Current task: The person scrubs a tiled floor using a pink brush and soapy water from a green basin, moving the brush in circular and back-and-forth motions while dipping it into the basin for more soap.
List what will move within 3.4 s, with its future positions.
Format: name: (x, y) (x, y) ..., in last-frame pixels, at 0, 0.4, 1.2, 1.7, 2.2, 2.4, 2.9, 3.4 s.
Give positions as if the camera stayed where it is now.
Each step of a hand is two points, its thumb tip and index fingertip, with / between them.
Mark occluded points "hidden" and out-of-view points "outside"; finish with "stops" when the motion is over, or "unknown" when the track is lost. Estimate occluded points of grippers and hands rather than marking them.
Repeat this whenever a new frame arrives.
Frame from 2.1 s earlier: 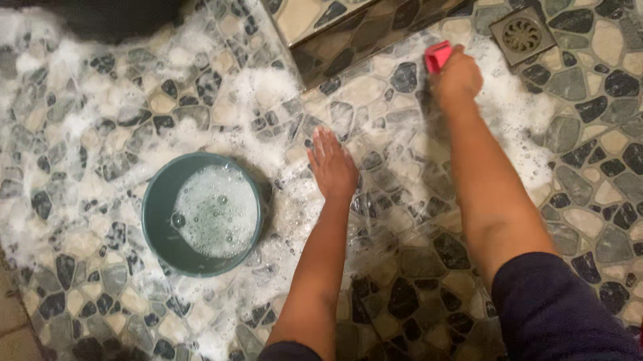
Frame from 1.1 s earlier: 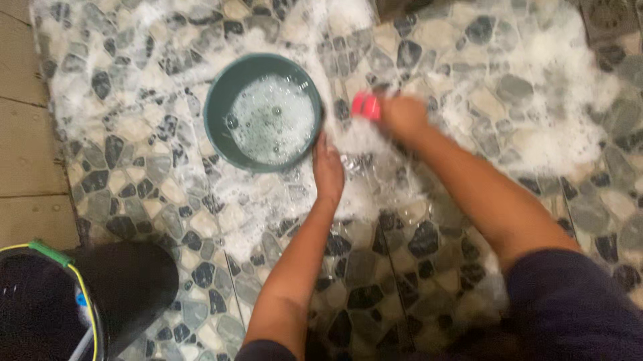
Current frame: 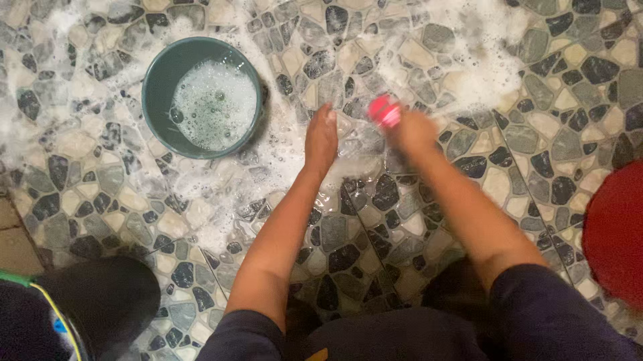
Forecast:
pink scrub brush: (385, 111) (346, 131) (302, 149) (318, 104) (363, 82) (345, 140) (354, 123) (372, 61)
green plastic basin: (202, 97) (202, 97) (202, 97) (207, 94) (245, 80) (261, 75) (288, 67) (289, 58)
left hand: (330, 116)/(327, 105) (327, 102)/(327, 95) (268, 90)/(244, 60) (261, 115)/(260, 97) (297, 114)/(298, 101) (310, 110)/(311, 99) (350, 96)/(334, 91) (351, 77)/(337, 79)
right hand: (387, 129)/(399, 109) (351, 142)/(358, 137) (311, 161)/(314, 148) (321, 116)/(329, 104) (359, 95)/(378, 77) (349, 151)/(357, 131) (360, 132)/(365, 115) (375, 77)/(389, 56)

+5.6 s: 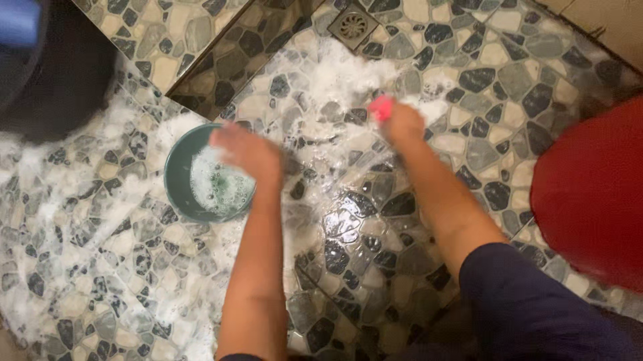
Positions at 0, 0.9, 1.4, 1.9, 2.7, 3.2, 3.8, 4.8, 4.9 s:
pink scrub brush: (381, 109) (389, 117) (405, 78) (399, 31) (365, 88) (363, 132) (358, 134) (346, 150) (358, 115)
green plastic basin: (213, 173) (306, 110) (299, 100) (303, 67) (303, 61) (308, 73) (287, 103) stops
left hand: (266, 143)/(234, 131) (331, 151)/(341, 127) (337, 130)/(340, 120) (339, 99)/(340, 98) (340, 92)/(341, 91) (344, 103)/(344, 101) (329, 130)/(328, 124) (337, 112)/(331, 112) (337, 113)/(330, 107)
right hand: (374, 121)/(387, 115) (380, 123)/(398, 110) (398, 99)/(414, 84) (397, 51)/(404, 42) (375, 88)/(380, 77) (378, 112)/(384, 98) (367, 136)/(369, 122) (351, 149)/(356, 137) (363, 124)/(370, 113)

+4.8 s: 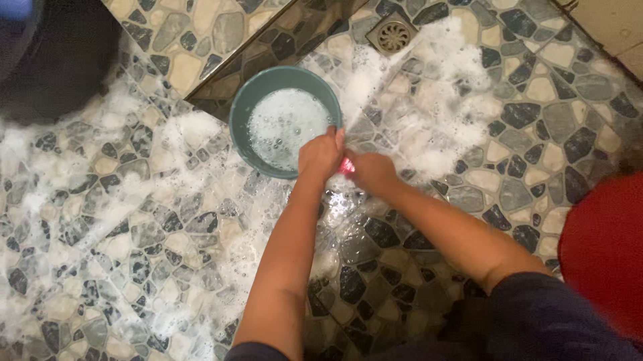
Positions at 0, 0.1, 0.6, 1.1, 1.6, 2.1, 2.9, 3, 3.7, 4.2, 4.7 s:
pink scrub brush: (347, 165) (362, 129) (371, 142) (387, 141) (396, 102) (348, 80) (336, 4) (304, 44) (284, 60) (307, 78) (359, 11)
green plastic basin: (285, 122) (285, 119) (280, 121) (251, 118) (251, 118) (251, 118) (251, 118) (251, 118) (251, 118) (228, 144) (215, 163)
left hand: (341, 129)/(333, 126) (342, 130)/(333, 120) (336, 139)/(328, 108) (361, 136)/(362, 106) (349, 119)/(334, 96) (330, 101)/(313, 86) (329, 99)/(309, 87) (327, 100)/(309, 87) (324, 111)/(304, 100) (303, 121)/(274, 117) (306, 116)/(284, 106)
right hand: (353, 165)/(358, 152) (367, 140)/(374, 128) (376, 151)/(385, 132) (394, 152)/(403, 131) (402, 110)/(413, 93) (360, 84)/(363, 74) (333, 21)/(345, 10) (314, 53)/(319, 39) (297, 65)/(297, 54) (316, 90)/(316, 74) (356, 27)/(370, 15)

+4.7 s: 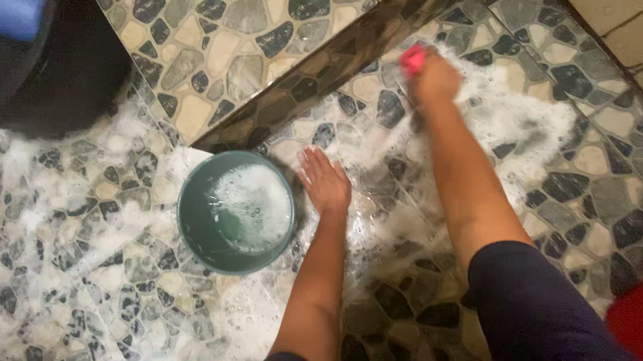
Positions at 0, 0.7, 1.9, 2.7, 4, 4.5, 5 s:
pink scrub brush: (413, 61) (332, 103) (388, 77) (386, 182) (431, 111) (422, 56) (445, 37)
left hand: (338, 164)/(316, 149) (336, 158)/(312, 144) (339, 156)/(319, 141) (355, 190)/(350, 167) (372, 169)/(355, 146) (365, 152)/(349, 131) (369, 145)/(351, 126)
right hand: (407, 78)/(424, 67) (342, 116)/(346, 99) (381, 97)/(400, 75) (393, 191)/(402, 174) (422, 129)/(445, 111) (415, 79)/(433, 65) (431, 62)/(452, 48)

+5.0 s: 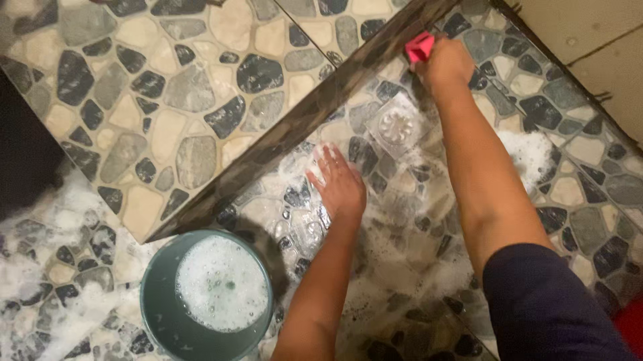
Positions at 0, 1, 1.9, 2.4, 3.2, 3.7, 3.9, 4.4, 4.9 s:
pink scrub brush: (420, 47) (315, 131) (375, 103) (405, 136) (388, 237) (407, 253) (463, 197) (481, 194) (481, 180)
left hand: (351, 167)/(331, 147) (344, 190)/(318, 174) (345, 202)/(321, 184) (346, 210)/(328, 187) (358, 232)/(354, 198) (366, 235)/(361, 202) (373, 239)/(364, 204) (381, 232)/(375, 204) (382, 233)/(375, 202)
right hand: (407, 73)/(428, 58) (325, 143)/(325, 132) (371, 122)/(383, 108) (393, 157)/(412, 139) (396, 245)/(400, 221) (412, 265)/(421, 238) (447, 220)/(470, 198) (462, 214)/(491, 192) (465, 201)/(491, 183)

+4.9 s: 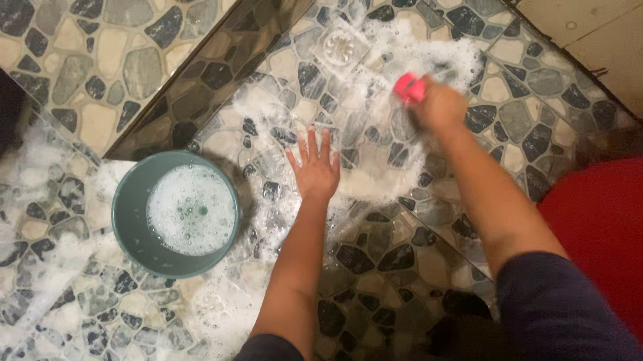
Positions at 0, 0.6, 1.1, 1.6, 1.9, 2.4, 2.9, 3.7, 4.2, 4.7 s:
pink scrub brush: (410, 89) (378, 39) (370, 40) (331, 38) (319, 34) (305, 21) (241, 100) (359, 74) (391, 107) (417, 118)
left hand: (337, 155)/(324, 129) (327, 145)/(313, 121) (321, 136)/(301, 115) (313, 129)/(290, 113) (313, 130)/(291, 112) (310, 126)/(285, 107) (314, 134)/(287, 119) (314, 156)/(302, 139) (331, 168)/(326, 143) (345, 173)/(347, 148)
right hand: (402, 111)/(420, 91) (370, 62)/(390, 44) (361, 62)/(378, 48) (326, 51)/(336, 49) (317, 51)/(331, 38) (308, 40)/(319, 29) (261, 114)/(264, 101) (351, 92)/(367, 85) (386, 122)/(398, 116) (412, 136)/(424, 121)

